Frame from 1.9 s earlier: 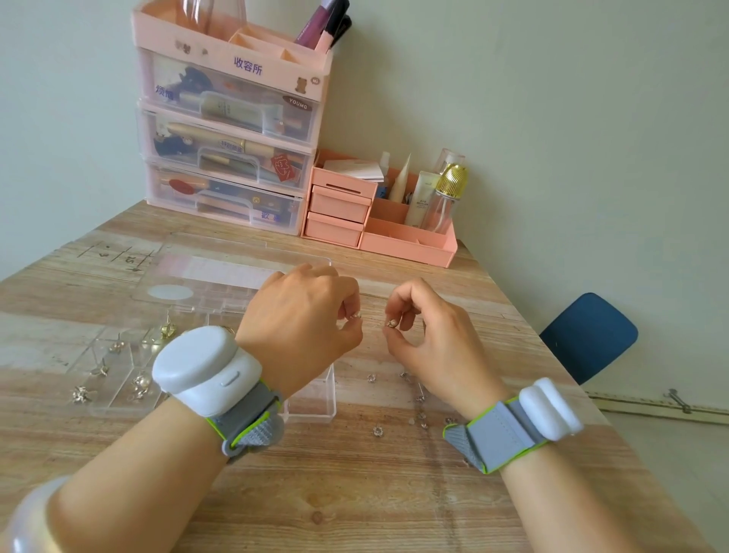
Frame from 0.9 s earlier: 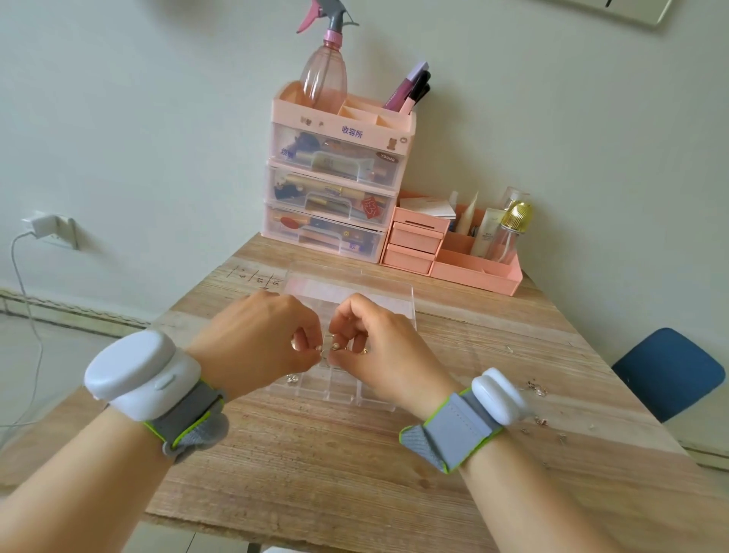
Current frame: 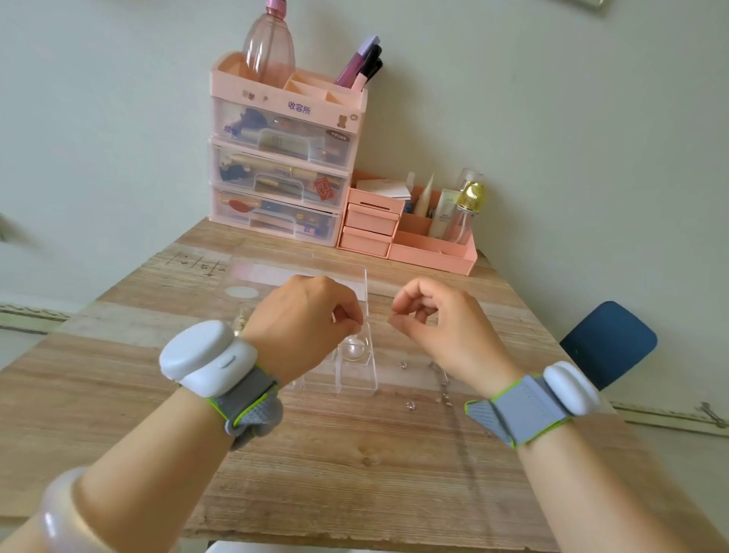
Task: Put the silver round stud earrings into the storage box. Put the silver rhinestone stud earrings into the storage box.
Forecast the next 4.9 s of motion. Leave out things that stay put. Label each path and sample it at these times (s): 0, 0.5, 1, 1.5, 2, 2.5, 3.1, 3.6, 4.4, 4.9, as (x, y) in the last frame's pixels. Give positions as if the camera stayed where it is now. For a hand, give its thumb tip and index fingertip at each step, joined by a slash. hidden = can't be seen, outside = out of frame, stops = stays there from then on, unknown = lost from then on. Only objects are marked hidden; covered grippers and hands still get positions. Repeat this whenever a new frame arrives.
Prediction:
silver rhinestone stud earring: hidden (482, 358) (482, 358) (482, 358) (486, 352) (490, 335) (473, 313) (470, 320) (461, 322) (452, 321)
left hand: (360, 317)/(364, 320) (410, 325)/(415, 329) (416, 313)/(419, 319) (411, 312)/(413, 316) (414, 314)/(416, 318) (415, 315)/(417, 319) (466, 335)/(457, 316) (467, 331)/(464, 319) (446, 325)/(445, 323) (438, 322)/(435, 320)
right hand: (388, 319)/(392, 314) (446, 326)/(447, 320) (479, 322)/(477, 321) (488, 328)/(487, 333) (476, 342)/(476, 346) (488, 328)/(485, 333) (466, 324)/(461, 316) (462, 329)/(473, 312) (463, 341)/(465, 341) (484, 342)/(485, 344)

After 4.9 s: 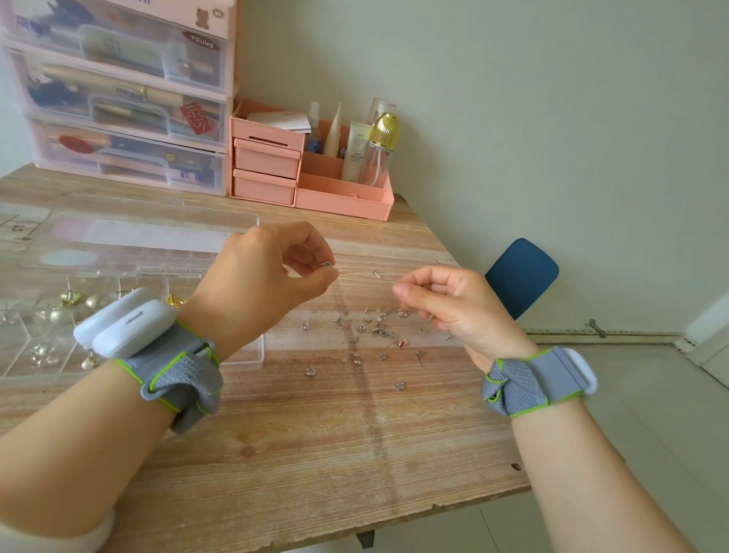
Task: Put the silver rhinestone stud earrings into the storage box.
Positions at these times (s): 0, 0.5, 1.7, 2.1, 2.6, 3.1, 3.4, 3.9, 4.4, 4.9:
silver rhinestone stud earring: (327, 263) (331, 264) (322, 259) (321, 259) (321, 262) (339, 265) (337, 262) (183, 239) (128, 310) (143, 344)
silver rhinestone stud earring: (382, 314) (382, 314) (382, 314) (376, 308) (375, 303) (354, 265) (345, 260) (237, 261) (151, 312) (142, 356)
left hand: (337, 270)/(333, 268) (341, 267)/(330, 264) (334, 267)/(327, 260) (333, 266)/(328, 258) (334, 271)/(329, 261) (355, 275)/(348, 264) (353, 271)/(343, 262) (206, 255)/(199, 240) (145, 332)/(154, 308) (174, 303)/(184, 293)
right hand: (393, 289)/(394, 290) (413, 281)/(414, 285) (381, 302)/(373, 302) (372, 298)/(371, 316) (379, 297)/(379, 300) (349, 273)/(345, 266) (344, 266)/(339, 262) (242, 267)/(245, 263) (153, 318)/(154, 316) (199, 291)/(196, 295)

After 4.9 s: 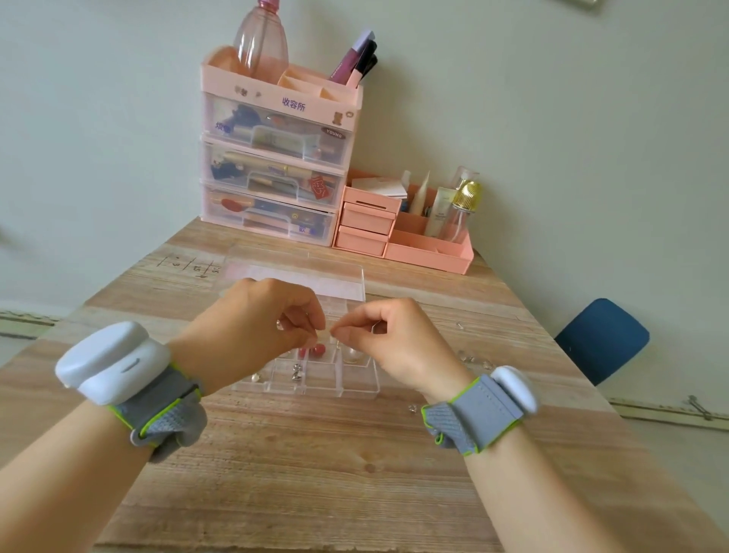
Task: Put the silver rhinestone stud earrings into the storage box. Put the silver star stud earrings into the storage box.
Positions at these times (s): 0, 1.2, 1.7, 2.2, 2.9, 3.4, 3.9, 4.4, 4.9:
silver star stud earring: hidden (486, 365) (485, 366) (463, 328) (436, 337) (443, 330) (451, 333) (435, 323) (427, 317)
left hand: (317, 338)/(328, 332) (432, 331)/(440, 329) (430, 335)/(438, 331) (430, 336)/(438, 333) (434, 332)/(438, 334) (444, 331)/(447, 331) (449, 329)/(458, 327) (431, 311)/(442, 314) (425, 305)/(437, 306)
right hand: (332, 330)/(330, 333) (483, 344)/(489, 354) (478, 347)/(481, 363) (458, 330)/(464, 333) (438, 341)/(445, 313) (445, 339)/(454, 313) (451, 330)/(457, 316) (481, 311)/(482, 324) (484, 316)/(485, 330)

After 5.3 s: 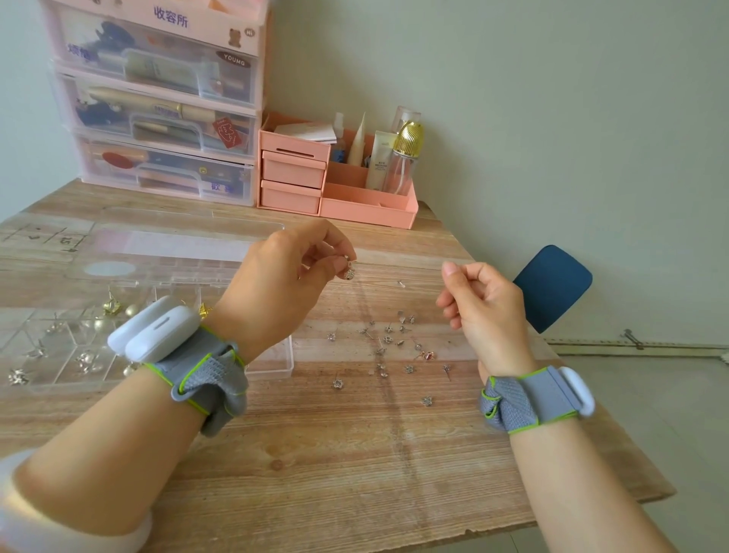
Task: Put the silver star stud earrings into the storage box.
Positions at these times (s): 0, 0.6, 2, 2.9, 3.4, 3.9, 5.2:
silver star stud earring: (427, 355) (427, 355) (413, 351) (400, 348) (401, 344) (402, 340) (400, 316)
right hand: (446, 262)/(443, 281) (441, 272)/(440, 292) (405, 345)/(409, 342) (391, 338)/(399, 341) (385, 325)/(394, 333) (405, 338)/(396, 324) (395, 298)/(395, 303)

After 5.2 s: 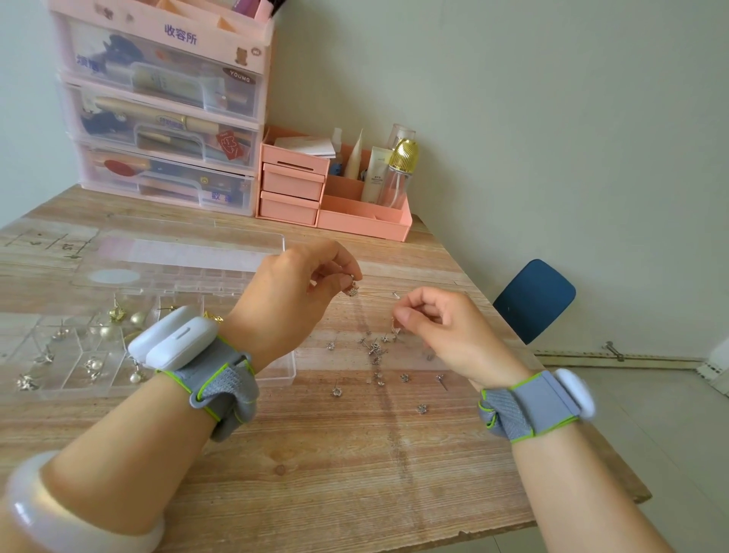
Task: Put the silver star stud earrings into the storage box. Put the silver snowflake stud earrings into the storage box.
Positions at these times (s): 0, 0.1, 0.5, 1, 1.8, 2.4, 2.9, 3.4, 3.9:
silver star stud earring: (351, 290) (352, 290) (358, 285) (255, 280) (233, 371) (233, 371) hidden hidden hidden
silver star stud earring: (396, 327) (388, 316) (368, 285) (273, 295) (230, 373) hidden hidden hidden hidden
silver snowflake stud earring: hidden hidden hidden hidden hidden (374, 350) (374, 350) (373, 348) (355, 311)
left hand: (350, 276)/(365, 278) (352, 276)/(366, 280) (356, 271)/(367, 271) (250, 264)/(262, 263) (233, 319)/(246, 319) (308, 311)/(321, 312) (365, 316)/(377, 320) (378, 327)/(387, 336) (355, 301)/(360, 305)
right hand: (392, 310)/(392, 315) (389, 301)/(388, 306) (373, 271)/(369, 275) (275, 277)/(274, 280) (267, 306)/(267, 313) (379, 285)/(374, 287) (404, 288)/(401, 292) (403, 286)/(401, 290) (387, 287)/(386, 292)

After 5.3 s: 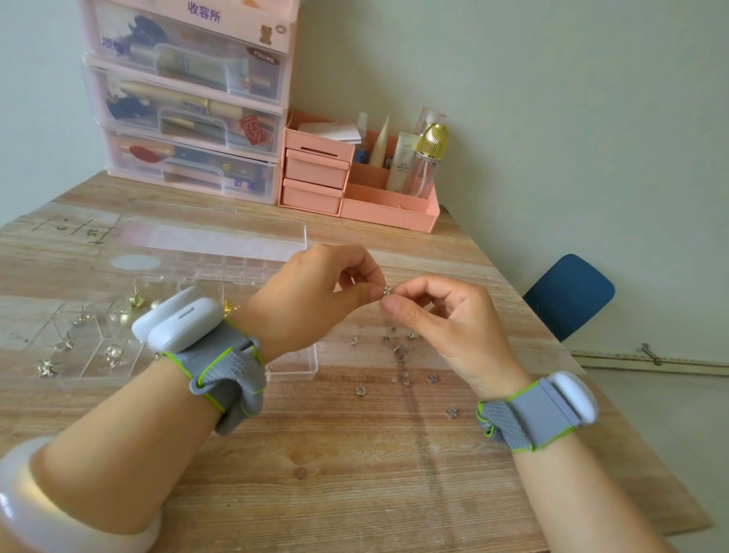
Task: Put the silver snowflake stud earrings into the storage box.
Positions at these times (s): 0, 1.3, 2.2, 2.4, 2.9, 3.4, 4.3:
silver snowflake stud earring: (386, 291) (390, 284) (374, 275) (372, 266) (372, 266) (375, 273) (399, 294)
silver snowflake stud earring: (360, 391) (360, 391) (360, 391) (360, 391) (360, 391) (396, 296) (411, 288)
left hand: (387, 286)/(388, 292) (399, 294)/(389, 284) (382, 281)/(373, 275) (378, 273)/(371, 268) (376, 273)/(369, 267) (382, 281)/(375, 276) (402, 306)/(401, 297)
right hand: (382, 303)/(383, 308) (441, 261)/(432, 288) (416, 291)/(416, 297) (369, 359)/(365, 348) (354, 384)/(351, 369) (405, 300)/(401, 293) (415, 299)/(408, 292)

